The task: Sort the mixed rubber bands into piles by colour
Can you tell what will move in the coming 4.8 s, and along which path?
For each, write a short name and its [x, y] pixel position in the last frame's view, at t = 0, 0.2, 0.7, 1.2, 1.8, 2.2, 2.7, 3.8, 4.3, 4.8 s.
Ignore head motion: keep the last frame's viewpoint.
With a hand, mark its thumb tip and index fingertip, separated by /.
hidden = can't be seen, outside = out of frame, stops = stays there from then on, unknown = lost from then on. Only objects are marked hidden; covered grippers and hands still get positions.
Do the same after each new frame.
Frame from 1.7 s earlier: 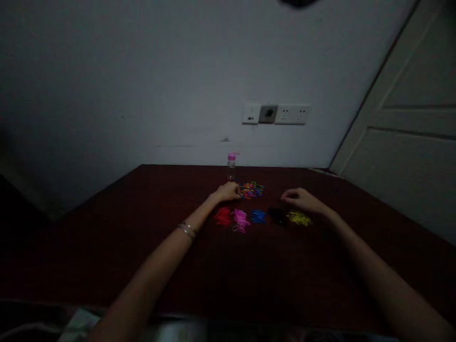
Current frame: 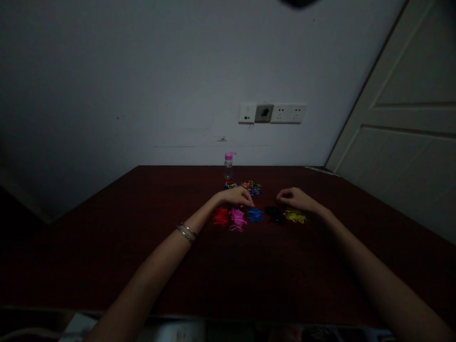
blue rubber band: hidden hidden hidden [260, 194] [257, 199] [258, 192] [254, 191] [266, 181] [259, 209] hidden
black rubber band: hidden hidden hidden hidden hidden hidden [252, 193] [269, 207] hidden hidden
left hand: [254, 208]/[252, 209] [245, 190]/[243, 196] [224, 179]/[227, 185] [225, 181]/[228, 187] [225, 182]/[227, 188] [242, 189]/[240, 189] [254, 195]/[253, 196] [267, 208]/[269, 205] [244, 190]/[244, 189] [239, 193]/[238, 193]
right hand: [279, 200]/[277, 202] [279, 200]/[277, 201] [265, 196]/[263, 195] [262, 196]/[262, 197] [261, 198]/[262, 200] [261, 193]/[261, 195] [257, 192]/[258, 194] [270, 182]/[269, 184] [262, 209]/[261, 211] [266, 195]/[264, 197]

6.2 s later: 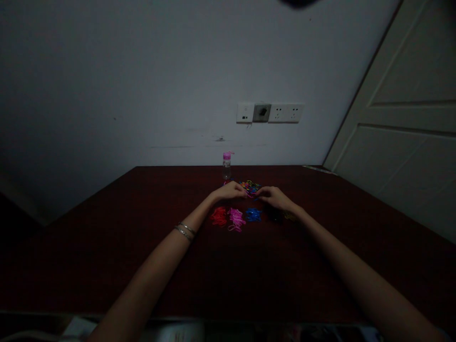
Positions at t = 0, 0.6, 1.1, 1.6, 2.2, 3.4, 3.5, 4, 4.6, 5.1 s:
yellow rubber band: hidden hidden hidden [228, 187] [228, 184] [288, 209] [290, 211] hidden hidden hidden
left hand: [246, 196]/[245, 199] [238, 186]/[236, 191] [230, 188]/[229, 188] [225, 191]/[226, 190] [225, 184]/[225, 185] [285, 208]/[286, 209] [287, 210]/[288, 211] [239, 185]/[240, 185] [215, 176]/[217, 181] [215, 176]/[217, 181]
right hand: [261, 198]/[255, 196] [257, 198]/[253, 198] [256, 201]/[251, 200] [262, 195]/[260, 196] [266, 195]/[263, 195] [285, 187]/[283, 187] [285, 187]/[283, 187] [283, 189]/[281, 189] [269, 194]/[267, 192] [261, 192]/[256, 187]

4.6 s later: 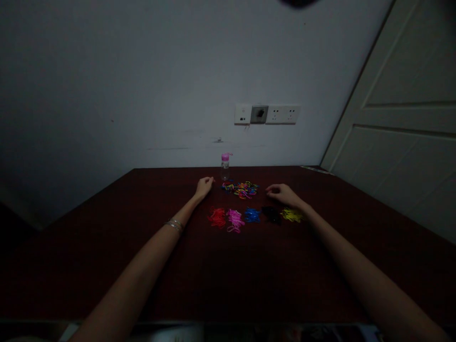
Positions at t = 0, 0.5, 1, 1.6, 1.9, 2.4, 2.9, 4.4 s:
black rubber band: hidden [257, 187] [265, 194] [272, 208] hidden hidden hidden hidden
blue rubber band: hidden hidden hidden hidden hidden [229, 186] [236, 198] hidden
left hand: [214, 178]/[215, 182] [213, 178]/[216, 183] [214, 178]/[216, 183] [232, 191]/[230, 186] [232, 194]/[233, 192] [227, 188]/[230, 185] [234, 197]/[237, 196] [228, 186]/[231, 187]
right hand: [268, 195]/[266, 193] [259, 193]/[255, 188] [268, 195]/[265, 194] [277, 209]/[274, 209] [274, 202]/[273, 205] [273, 199]/[272, 201] [273, 200]/[272, 201] [262, 195]/[260, 195]

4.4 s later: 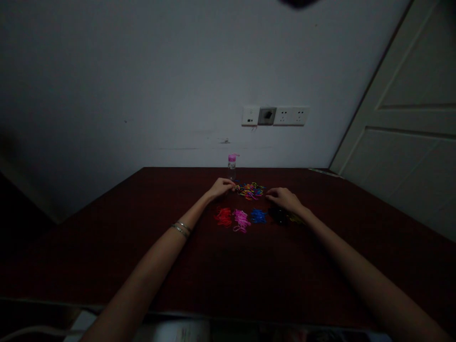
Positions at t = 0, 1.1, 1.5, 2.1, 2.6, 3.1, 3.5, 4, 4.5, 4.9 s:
yellow rubber band: hidden [261, 189] [263, 188] [290, 204] [300, 211] hidden hidden hidden hidden hidden
left hand: [234, 186]/[237, 187] [227, 188]/[230, 189] [227, 188]/[229, 189] [227, 188]/[229, 189] [227, 187]/[228, 188] [238, 194]/[237, 191] [237, 194]/[239, 188] [234, 191]/[235, 191] stops
right hand: [268, 197]/[266, 196] [262, 194]/[262, 195] [265, 191]/[265, 192] [295, 205]/[294, 207] [302, 210]/[300, 210] [289, 197]/[287, 199] stops

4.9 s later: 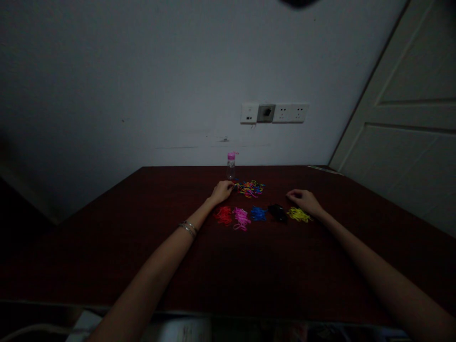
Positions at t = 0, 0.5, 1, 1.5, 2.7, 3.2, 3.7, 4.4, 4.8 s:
yellow rubber band: [237, 185] [234, 182] [251, 191] [293, 207] hidden hidden hidden hidden hidden
pink rubber band: hidden hidden hidden hidden hidden hidden [255, 195] [243, 210] hidden
left hand: [232, 188]/[236, 187] [232, 181]/[234, 177] [249, 190]/[253, 187] [290, 205]/[295, 204] [217, 183]/[219, 181] stops
right hand: [290, 197]/[287, 197] [289, 196]/[286, 197] [288, 196]/[286, 197] [290, 196]/[287, 197] [287, 196]/[286, 197] [263, 198]/[261, 196] [259, 196]/[255, 195] [247, 213]/[242, 211] [270, 191]/[267, 191]

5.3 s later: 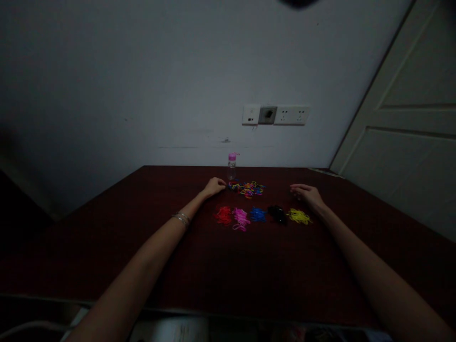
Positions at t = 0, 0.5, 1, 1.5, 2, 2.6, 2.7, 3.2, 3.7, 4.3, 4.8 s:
black rubber band: hidden [229, 187] [263, 200] [285, 216] hidden hidden hidden hidden hidden hidden hidden
blue rubber band: hidden hidden hidden hidden hidden hidden hidden hidden [261, 191] [261, 204] [259, 209]
left hand: [224, 188]/[226, 186] [228, 189]/[228, 189] [262, 197]/[262, 197] [282, 217]/[283, 217] [264, 199]/[266, 199] [232, 185]/[231, 186] [232, 185]/[231, 187] [231, 184]/[230, 186] [231, 183]/[230, 187] [230, 183]/[231, 187] [236, 189]/[233, 189]
right hand: [292, 189]/[290, 188] [291, 191]/[288, 190] [290, 191]/[287, 191] [292, 191]/[287, 191] [291, 191]/[287, 191] [289, 192]/[286, 192] [286, 193]/[284, 193] [261, 194]/[260, 193] [261, 192]/[260, 192] [263, 204]/[262, 205] [262, 208]/[261, 210]

